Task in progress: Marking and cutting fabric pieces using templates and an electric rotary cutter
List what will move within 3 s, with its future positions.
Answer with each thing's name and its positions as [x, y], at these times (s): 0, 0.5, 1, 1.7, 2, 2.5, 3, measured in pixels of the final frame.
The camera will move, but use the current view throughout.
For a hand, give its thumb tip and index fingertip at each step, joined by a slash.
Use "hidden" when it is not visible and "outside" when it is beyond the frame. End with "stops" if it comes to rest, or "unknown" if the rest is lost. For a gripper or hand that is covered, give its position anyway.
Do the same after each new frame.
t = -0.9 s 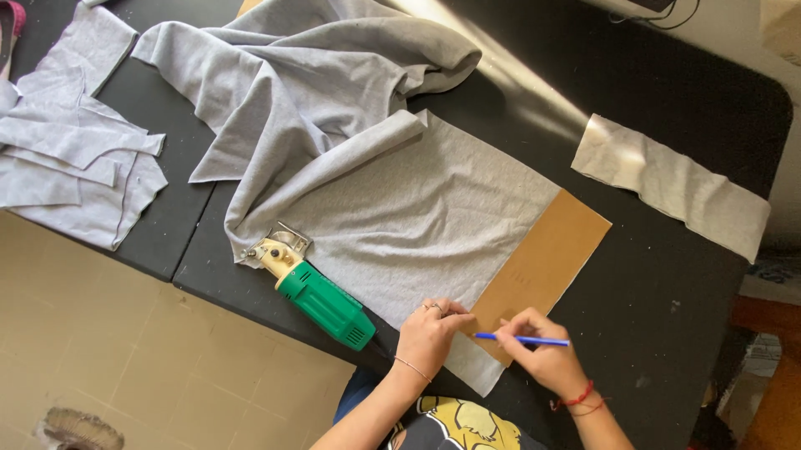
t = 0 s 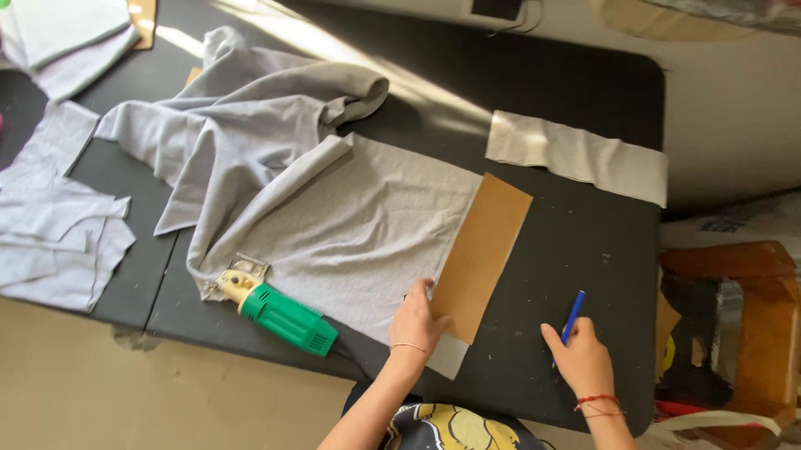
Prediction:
blue pencil: [568, 328] [568, 284] stops
brown rectangular cardboard template: [481, 257] [729, 324] hidden hidden hidden hidden hidden
green electric rotary cutter: [275, 310] [275, 310] [275, 310] [275, 310] [267, 304] [408, 430] [389, 410]
left hand: [451, 321]/[432, 290] [591, 385]/[599, 372] [513, 402]/[521, 395] [300, 408]/[311, 411] [248, 423]/[257, 421] [318, 349]/[317, 356] [357, 325]/[366, 322]
right hand: [545, 328]/[568, 337] [696, 398]/[706, 402] [661, 389]/[680, 393] [272, 342]/[280, 291] [258, 327]/[257, 282] [379, 426]/[395, 416] [361, 387]/[389, 394]

